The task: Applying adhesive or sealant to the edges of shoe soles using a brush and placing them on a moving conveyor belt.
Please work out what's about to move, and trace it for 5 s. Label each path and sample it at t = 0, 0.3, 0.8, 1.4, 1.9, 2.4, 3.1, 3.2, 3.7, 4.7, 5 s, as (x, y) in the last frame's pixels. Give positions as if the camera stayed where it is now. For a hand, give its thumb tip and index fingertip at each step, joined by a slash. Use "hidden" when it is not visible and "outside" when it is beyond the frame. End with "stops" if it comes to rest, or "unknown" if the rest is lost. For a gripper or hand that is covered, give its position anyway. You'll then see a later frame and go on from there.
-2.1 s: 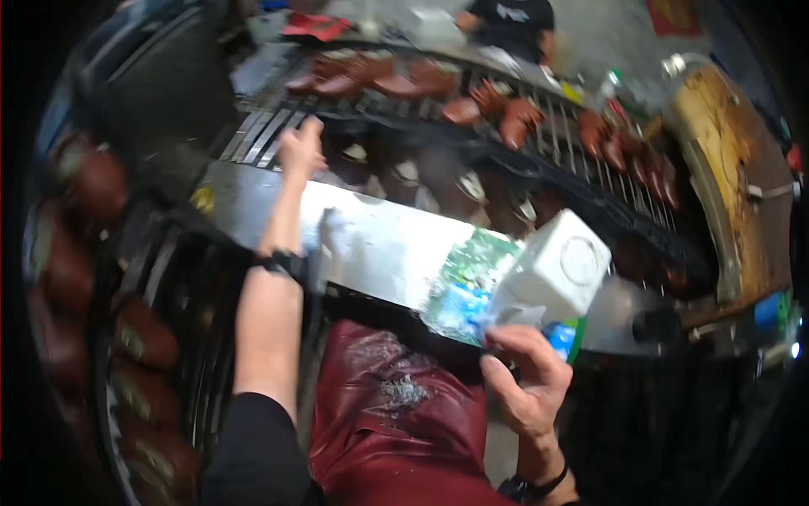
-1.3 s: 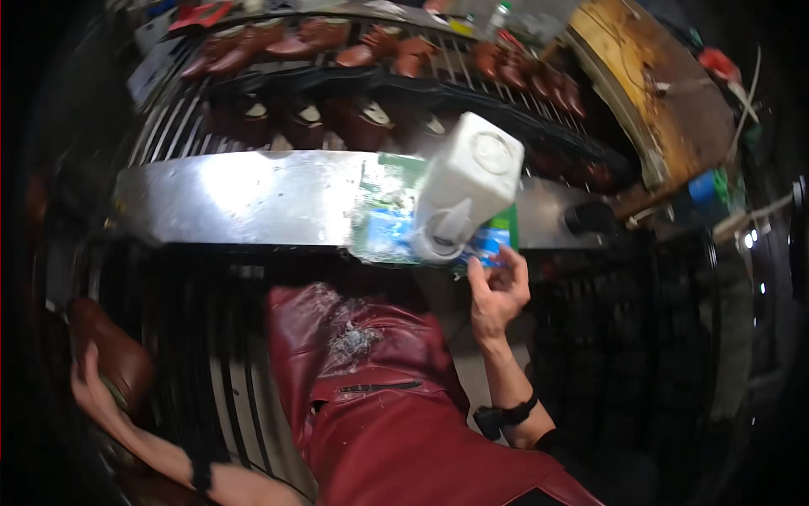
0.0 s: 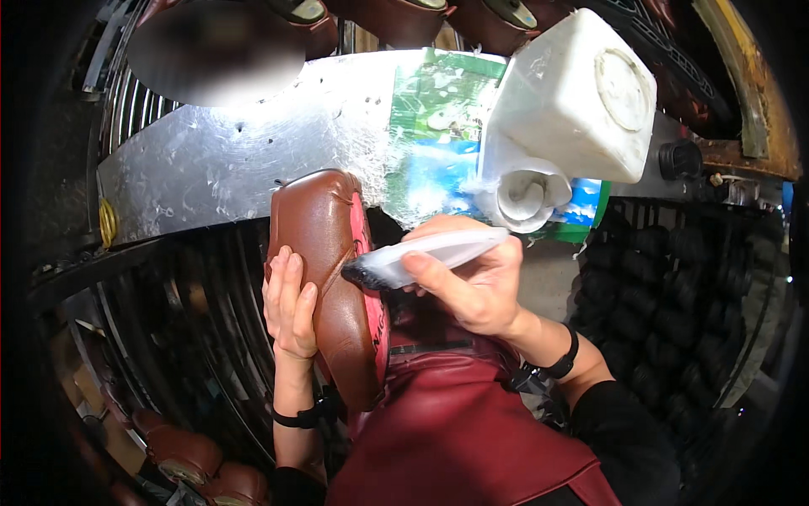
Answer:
white glue brush with black bristles: (423, 254) (390, 152) (422, 310) (450, 392) (506, 413) (546, 230) (554, 216) (553, 212) (445, 382) (471, 443) (490, 454)
brown leather shoe with pink bottom: (331, 285) (331, 283) (331, 285) (342, 292) (333, 243) (256, 141) (359, 280) (359, 281) (336, 291) (316, 277) (322, 275)
left hand: (312, 289)/(306, 280) (317, 291)/(311, 284) (313, 279)/(307, 269) (320, 274)/(309, 246) (309, 232)/(296, 169) (270, 238)/(234, 149) (317, 342)/(308, 259) (321, 343)/(314, 258) (284, 335)/(310, 257) (251, 280)/(295, 246) unknown
right hand: (411, 262)/(406, 250) (382, 143)/(380, 151) (413, 321)/(404, 313) (432, 404)/(434, 389) (486, 426)/(485, 417) (544, 228)/(536, 222) (588, 197)/(557, 202) (592, 192)/(559, 195) (436, 391)/(437, 381) (453, 452)/(453, 439) (481, 454)/(452, 463)

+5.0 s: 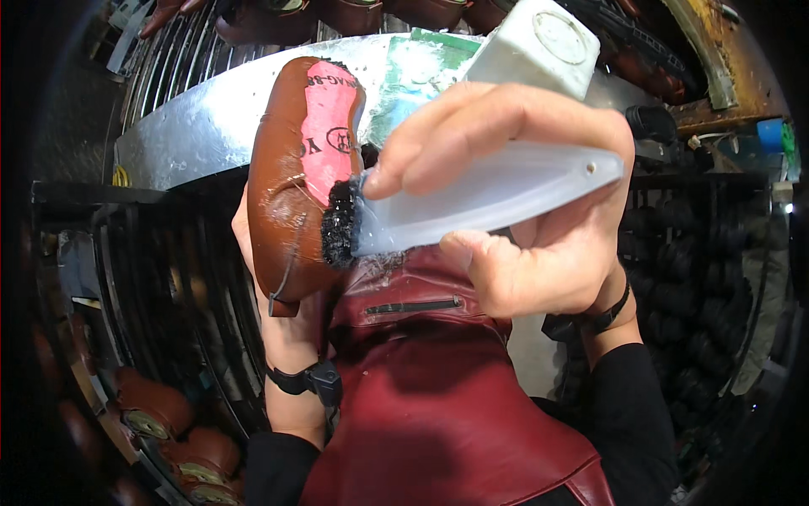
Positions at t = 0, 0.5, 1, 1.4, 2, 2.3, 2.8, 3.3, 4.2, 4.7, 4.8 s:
white glue brush with black bristles: (468, 200) (403, 79) (458, 118) (433, 133) (472, 138) (537, 140) (490, 134) (378, 97) (427, 204) (433, 138) (425, 92)
brown leather shoe with pink bottom: (319, 183) (328, 180) (193, 48) (217, 35) stops
brown leather shoe with pink bottom: hidden hidden hidden hidden (169, 404) (163, 354) (306, 206) (318, 199) (326, 197) (317, 141) (305, 113)
right hand: (463, 231)/(422, 186) (430, 72)/(422, 86) (468, 108)/(460, 120) (440, 121)/(439, 127) (481, 125)/(473, 123) (528, 130)/(530, 127) (503, 119)/(490, 126) (369, 92)/(368, 104) (422, 212)/(416, 200) (421, 169)/(407, 123) (414, 120)/(395, 75)

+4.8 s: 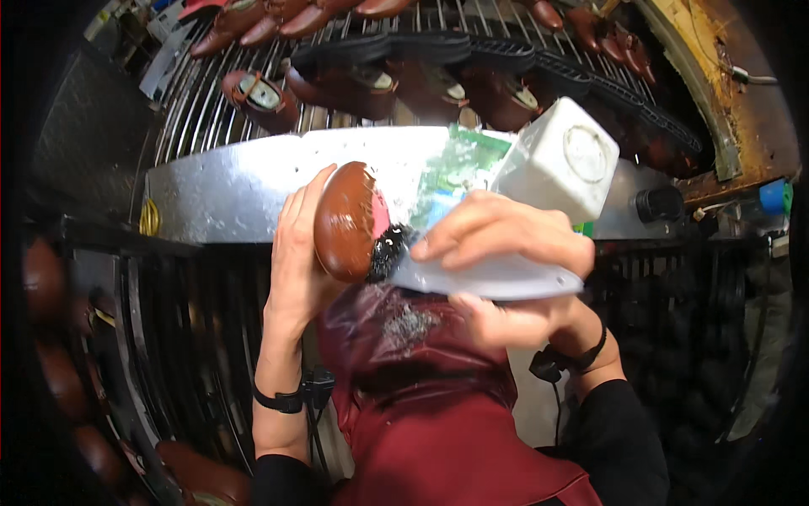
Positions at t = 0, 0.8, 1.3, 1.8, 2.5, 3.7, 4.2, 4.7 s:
white glue brush with black bristles: (474, 271) (526, 246) (486, 287) (459, 345) (500, 311) (506, 302) (507, 198) (454, 225)
brown leather shoe with pink bottom: (350, 224) (362, 291) (375, 306) (361, 289) (353, 273) (346, 253) (360, 238) (242, 148)
left hand: (353, 243)/(340, 178) (336, 322)/(325, 279) (337, 322)/(347, 287) (318, 281)/(336, 257) (376, 286)/(334, 239) (295, 216)/(331, 201) (348, 233)/(357, 213) (203, 129)/(208, 127)
right hand: (461, 289)/(452, 257) (538, 234)/(524, 239) (489, 281)/(481, 282) (447, 359)/(448, 352) (502, 330)/(464, 306) (497, 327)/(488, 287) (493, 208)/(477, 183) (470, 216)/(454, 223)

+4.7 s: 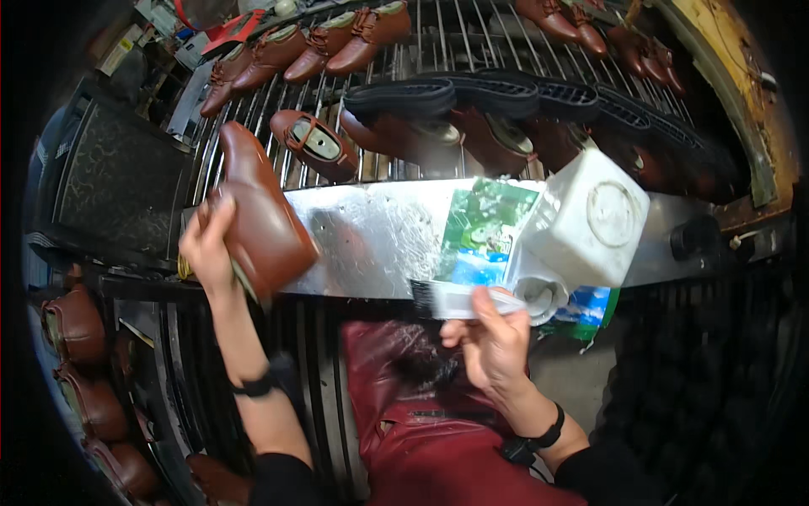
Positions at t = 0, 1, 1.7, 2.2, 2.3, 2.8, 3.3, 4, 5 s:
white glue brush with black bristles: (465, 301) (519, 314) (534, 305) (527, 301) (531, 292) (502, 316) (530, 306) (432, 336) (414, 442)
brown leather shoe with pink bottom: (315, 144) (316, 137) (324, 128) stops
brown leather shoe with pink bottom: (262, 215) (247, 149) (258, 154) (260, 147) (284, 139) stops
brown leather shoe with pink bottom: (221, 482) (221, 482) (221, 482) (221, 482) (221, 482) (239, 496) (251, 452) (362, 354) (360, 357)
left hand: (221, 201)/(227, 195) (321, 121)/(291, 116) (264, 147)/(236, 146) (268, 155)/(235, 163) (263, 182)/(238, 185) (218, 494)/(207, 502) (256, 422)/(234, 393) (350, 358)/(342, 355) (353, 350)/(339, 342)
right hand: (480, 293)/(465, 297) (541, 308)/(527, 311) (561, 293)/(553, 301) (552, 291)/(541, 286) (558, 284)/(545, 279) (520, 308)/(508, 299) (519, 304)/(527, 298) (433, 331)/(430, 326) (415, 450)/(400, 435)

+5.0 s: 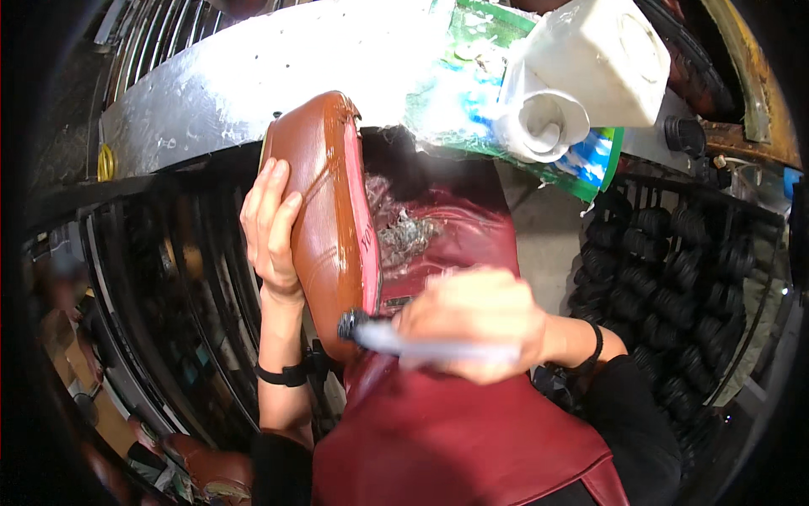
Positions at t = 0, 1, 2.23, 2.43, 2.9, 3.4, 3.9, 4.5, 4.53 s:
white glue brush with black bristles: (427, 342) (536, 237) (537, 126) (503, 231) (484, 274) (563, 296) (434, 132) (521, 131) (516, 130)
brown leather shoe with pink bottom: (322, 218) (303, 153) (383, 205) (372, 195) (342, 185) (333, 188) (320, 160) (193, 4) (190, 7)
left hand: (312, 208)/(293, 194) (303, 143)/(287, 80) (321, 263)/(321, 187) (302, 239)/(316, 169) (275, 185)/(296, 144) (293, 197)/(303, 154) (232, 165)/(255, 131) outside outside
right hand: (428, 355)/(403, 332) (509, 281)/(499, 215) (559, 110)/(542, 125) (503, 226)/(495, 227) (481, 287)/(473, 271) (547, 320)/(523, 302) (464, 87)/(443, 105) (548, 116)/(529, 129) (548, 111)/(530, 124)

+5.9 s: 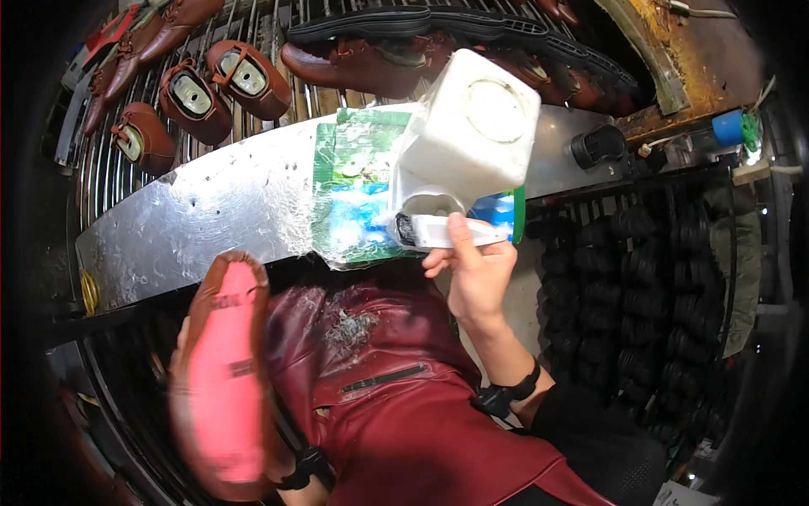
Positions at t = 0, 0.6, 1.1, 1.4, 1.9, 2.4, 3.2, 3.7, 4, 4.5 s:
white glue brush with black bristles: (449, 231) (294, 216) (369, 410) (371, 342) (356, 394) (356, 214) (411, 224) (379, 391) (382, 392) (400, 381)
brown leather shoe with pink bottom: (225, 373) (273, 322) (270, 323) (278, 326) (266, 303) (204, 204) (317, 327) (294, 324) (279, 317) (266, 321)
left hand: (241, 372)/(226, 350) (266, 327)/(255, 320) (263, 316)/(244, 304) (270, 312)/(243, 294) (244, 287)/(214, 242) (226, 267)/(182, 207) (287, 373)/(270, 323) (247, 342)/(265, 302) (233, 322)/(249, 289) (266, 327)/(250, 286)
right hand: (455, 218)/(444, 226) (285, 208)/(288, 216) (371, 416)/(357, 403) (368, 356)/(358, 344) (356, 410)/(334, 387) (358, 212)/(359, 206) (438, 198)/(425, 210) (369, 398)/(367, 387) (372, 405)/(372, 393) (408, 397)/(363, 388)

